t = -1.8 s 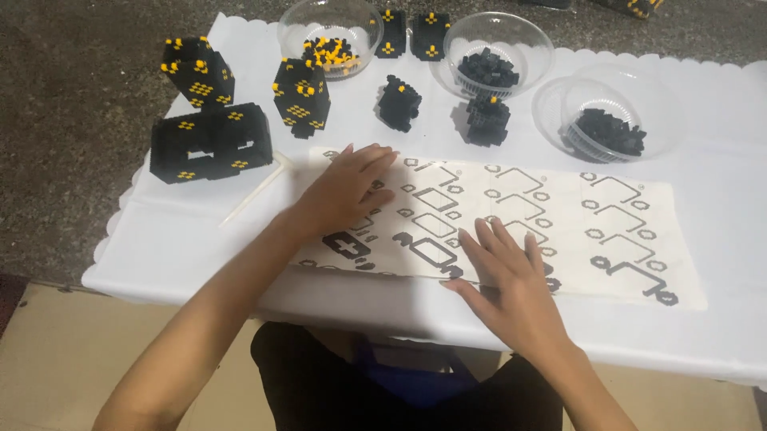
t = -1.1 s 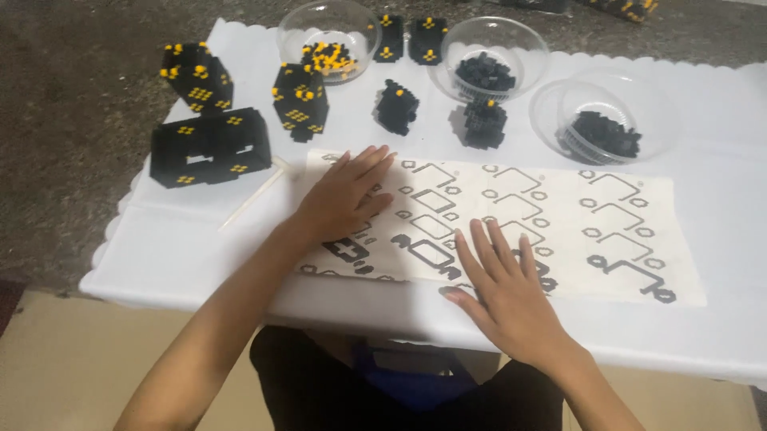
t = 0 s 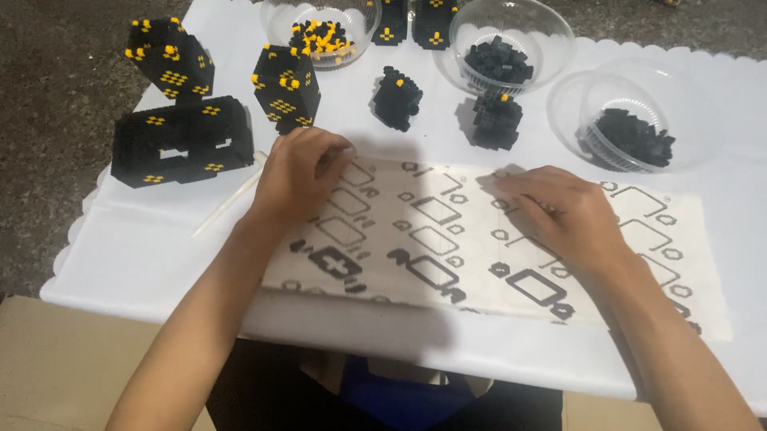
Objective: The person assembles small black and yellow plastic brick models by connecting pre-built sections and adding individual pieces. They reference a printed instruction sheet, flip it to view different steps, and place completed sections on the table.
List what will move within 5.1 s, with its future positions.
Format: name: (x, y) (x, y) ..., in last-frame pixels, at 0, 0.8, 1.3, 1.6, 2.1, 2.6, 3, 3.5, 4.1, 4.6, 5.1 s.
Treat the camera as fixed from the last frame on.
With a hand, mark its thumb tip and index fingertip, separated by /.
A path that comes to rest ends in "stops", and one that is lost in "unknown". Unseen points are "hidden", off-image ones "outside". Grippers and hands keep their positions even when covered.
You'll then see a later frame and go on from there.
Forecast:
small black brick assembly: hidden hidden hidden hidden hidden hidden hidden hidden (433, 175) (451, 181) (456, 179)
left hand: (340, 156)/(347, 145) (337, 152)/(340, 142) (336, 146)/(339, 141) (334, 145)/(338, 140) (349, 127)/(351, 121) (397, 105)/(398, 94) (376, 99)/(381, 87) (375, 100)/(385, 89) (435, 182)/(439, 163) (421, 156)/(430, 152) (436, 171)/(446, 153)
right hand: (507, 195)/(493, 186) (604, 143)/(597, 133) (640, 157)/(646, 119) (658, 143)/(648, 127) (669, 122)/(653, 117) (639, 137)/(624, 124) (628, 137)/(620, 130) (646, 121)/(642, 112) (445, 184)/(440, 164) (464, 183)/(446, 167) (474, 192)/(475, 169)

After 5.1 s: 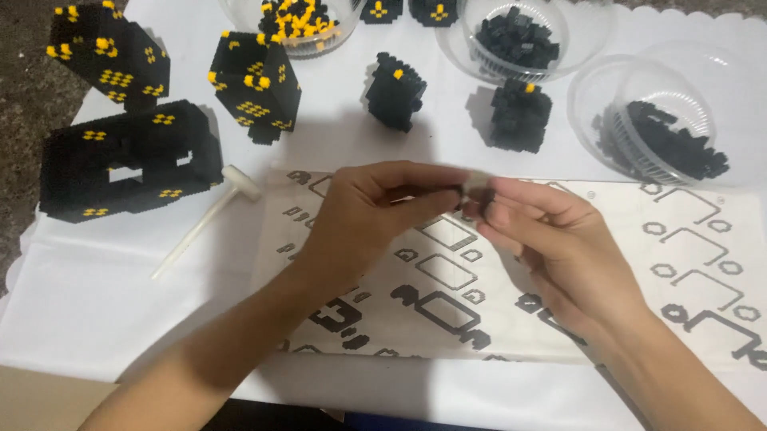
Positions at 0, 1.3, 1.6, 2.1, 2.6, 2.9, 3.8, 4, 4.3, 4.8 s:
small black brick assembly: (475, 201) (477, 208) (476, 209) (475, 212) (474, 213) (473, 214) (470, 217) stops
left hand: (450, 198)/(462, 172) (463, 219)/(452, 186) (462, 220)/(452, 187) (463, 222)/(456, 191) (460, 224)/(449, 189) (460, 223)/(443, 195) (460, 223)/(444, 203) (460, 225)/(445, 198) (459, 226)/(436, 197) (461, 226)/(434, 207)
right hand: (496, 214)/(496, 183) (488, 223)/(496, 193) (487, 224)/(492, 194) (485, 230)/(493, 196) (485, 230)/(491, 194) (484, 230)/(492, 194) (476, 239)/(489, 195) (476, 239)/(488, 194) (475, 237)/(483, 191) (476, 235)/(482, 194)

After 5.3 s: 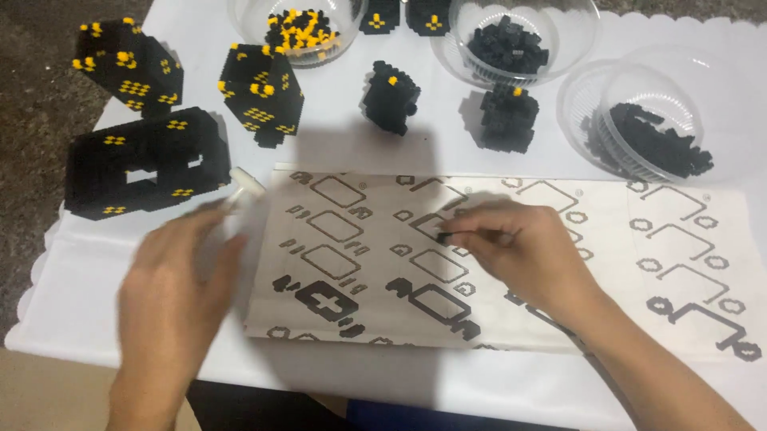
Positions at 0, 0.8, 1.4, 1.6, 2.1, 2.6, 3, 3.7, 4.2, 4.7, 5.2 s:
small white plastic mallet: (230, 200) (210, 211) (342, 244) (384, 248) (416, 231) (413, 230) (417, 234) (416, 244) stops
left hand: (239, 238)/(226, 207) (186, 267)/(197, 216) (314, 285)/(327, 249) (345, 285)/(362, 246) (376, 284)/(397, 233) (376, 284)/(399, 234) (380, 280)/(398, 233) (368, 285)/(400, 238) (371, 287)/(409, 240) stops
right hand: (452, 240)/(438, 229) (456, 241)/(449, 215) (454, 240)/(446, 211) (452, 243)/(448, 208) (458, 241)/(451, 204) (460, 238)/(450, 206) (459, 236)/(449, 208) (464, 239)/(450, 206) (465, 240)/(453, 197) (468, 244)/(452, 205) (470, 242)/(452, 205)

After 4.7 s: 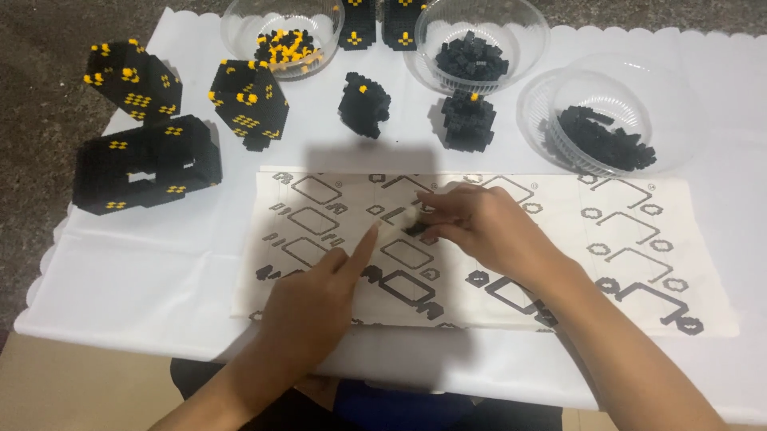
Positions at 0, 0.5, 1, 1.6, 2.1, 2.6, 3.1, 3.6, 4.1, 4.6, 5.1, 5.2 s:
small white plastic mallet: (387, 232) (387, 233) (288, 197) (267, 215) (245, 234) stops
small black brick assembly: (415, 229) (415, 229) (430, 217) (461, 161) (452, 169) (447, 153) (425, 127) (443, 155) (459, 161) (461, 166) stops
small black brick piece: hidden hidden hidden hidden hidden hidden hidden (510, 130) (468, 162) (469, 172) stops
left hand: (347, 273)/(371, 228) (345, 276)/(376, 225) (256, 243)/(281, 195) (287, 162)/(299, 133) (411, 128)/(426, 120) (443, 165)/(457, 144) (421, 141)/(434, 122) (442, 166)/(453, 134) (444, 158)/(454, 148) (446, 163)/(454, 152) (446, 167)/(452, 158) (447, 167)/(453, 159)
right hand: (430, 231)/(417, 197) (432, 229)/(417, 197) (427, 221)/(413, 203) (454, 175)/(452, 157) (457, 169)/(458, 164) (493, 145)/(489, 144) (637, 129)/(605, 116) (524, 148)/(505, 135) (479, 174)/(469, 155) (475, 179)/(469, 144) (470, 183)/(461, 151) (469, 183)/(460, 151)

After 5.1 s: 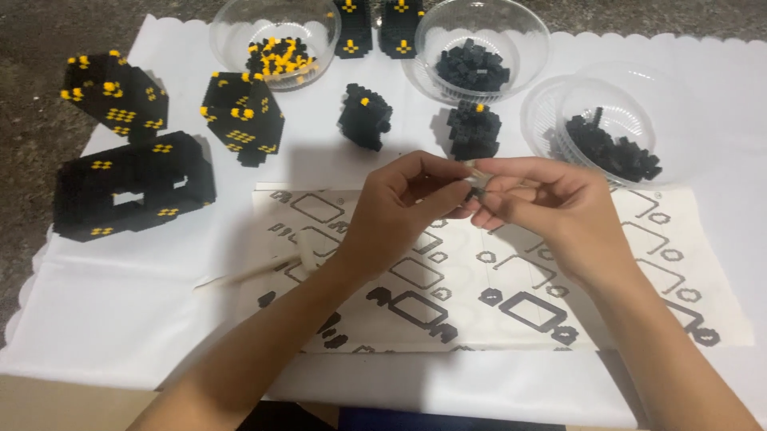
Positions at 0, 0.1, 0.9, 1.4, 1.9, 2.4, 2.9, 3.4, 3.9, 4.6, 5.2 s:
small white plastic mallet: (258, 268) (258, 268) (258, 268) (258, 268) (262, 264) (348, 271) (397, 264) (400, 263) (395, 261) (393, 263) (383, 255)
small black brick assembly: (473, 189) (475, 188) (474, 192) (439, 224) (420, 244) stops
left hand: (463, 189)/(468, 178) (465, 189)/(468, 179) (464, 192)/(463, 181) (388, 219)/(382, 178) (215, 289)/(223, 247) (314, 324)/(324, 296) (365, 324)/(367, 295) (358, 311)/(366, 281) (354, 305)/(359, 279) (345, 309)/(359, 272) (342, 304)/(350, 270)
right hand: (486, 203)/(476, 169) (485, 203)/(474, 169) (488, 206)/(476, 165) (462, 230)/(452, 195) (450, 241)/(433, 211) (443, 241)/(431, 222) (441, 248)/(430, 216) stops

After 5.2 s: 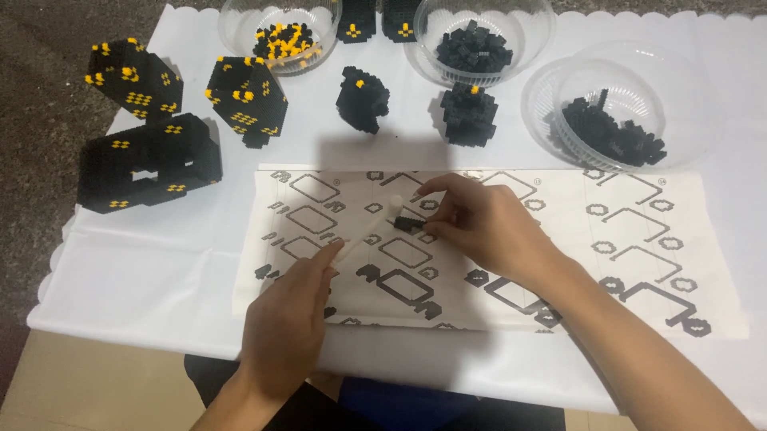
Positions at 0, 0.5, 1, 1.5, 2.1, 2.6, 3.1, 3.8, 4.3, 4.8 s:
small white plastic mallet: (366, 232) (372, 235) (298, 219) (278, 229) stops
small black brick assembly: (409, 224) (409, 225) (415, 224) (443, 179) (439, 171) (426, 158) (430, 162) (426, 149) (427, 151) (433, 157)
left hand: (327, 278)/(337, 247) (329, 275)/(344, 243) (272, 236)/(284, 210) (442, 197)/(450, 150) (439, 186)/(430, 151) (430, 170)/(433, 145) (433, 171)/(435, 149) (424, 164)/(433, 142) (427, 166)/(437, 145) (431, 171)/(441, 150)
right hand: (433, 228)/(422, 200) (434, 228)/(420, 198) (439, 219)/(427, 181) (453, 186)/(456, 139) (451, 203)/(447, 164) (644, 52)/(645, 42) (643, 124)/(613, 116) (654, 91)/(635, 89) (658, 138)/(615, 125) (563, 137)/(558, 122)

